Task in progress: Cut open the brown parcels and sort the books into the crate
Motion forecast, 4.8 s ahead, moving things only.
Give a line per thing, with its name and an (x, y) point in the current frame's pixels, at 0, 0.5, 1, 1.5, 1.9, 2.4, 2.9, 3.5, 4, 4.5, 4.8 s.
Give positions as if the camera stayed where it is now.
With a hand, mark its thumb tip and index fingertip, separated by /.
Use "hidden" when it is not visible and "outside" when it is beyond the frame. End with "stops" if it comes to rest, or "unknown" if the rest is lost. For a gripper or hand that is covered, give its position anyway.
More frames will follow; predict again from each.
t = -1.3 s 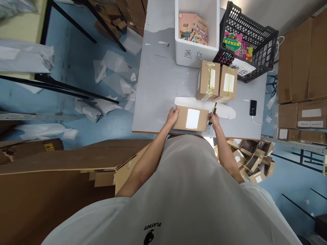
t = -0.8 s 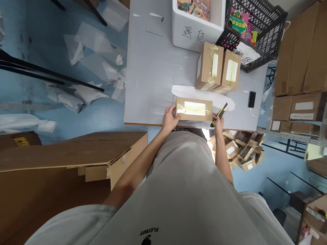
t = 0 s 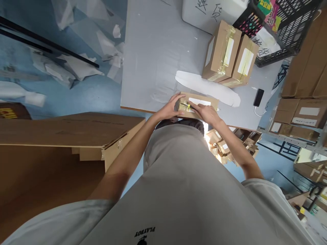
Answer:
small brown taped parcel: (198, 106) (198, 107) (199, 107) (198, 107) (198, 107) (182, 102) (199, 104) (199, 106) stops
yellow and black utility knife: (192, 108) (193, 108) (191, 106) (215, 111) (226, 115) (211, 113) (223, 107) (207, 113) (189, 114) stops
left hand: (186, 114)/(185, 95) (186, 114)/(186, 95) (185, 114)/(185, 95) (186, 114)/(186, 95) (184, 112)/(185, 94) (161, 104)/(160, 88) (185, 110)/(183, 96) (187, 99)/(185, 96) (191, 100)/(186, 96) stops
right hand: (193, 110)/(189, 101) (196, 111)/(189, 102) (197, 108)/(187, 101) (220, 113)/(212, 108) (229, 119)/(226, 114) (205, 107)/(205, 114) (214, 107)/(215, 108) (206, 118)/(209, 107) (191, 120)/(191, 107) (190, 123)/(192, 111) (190, 123)/(192, 111)

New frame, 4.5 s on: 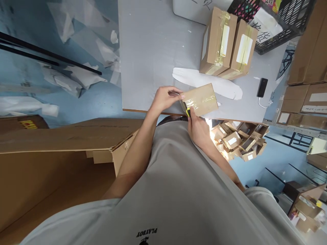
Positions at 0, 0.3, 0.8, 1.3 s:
left hand: (188, 96)/(183, 94) (188, 96)/(183, 94) (188, 97)/(183, 95) (191, 103)/(185, 101)
right hand: (190, 119)/(191, 106) (190, 119)/(191, 106) (192, 120)/(190, 106) (198, 127)/(193, 112)

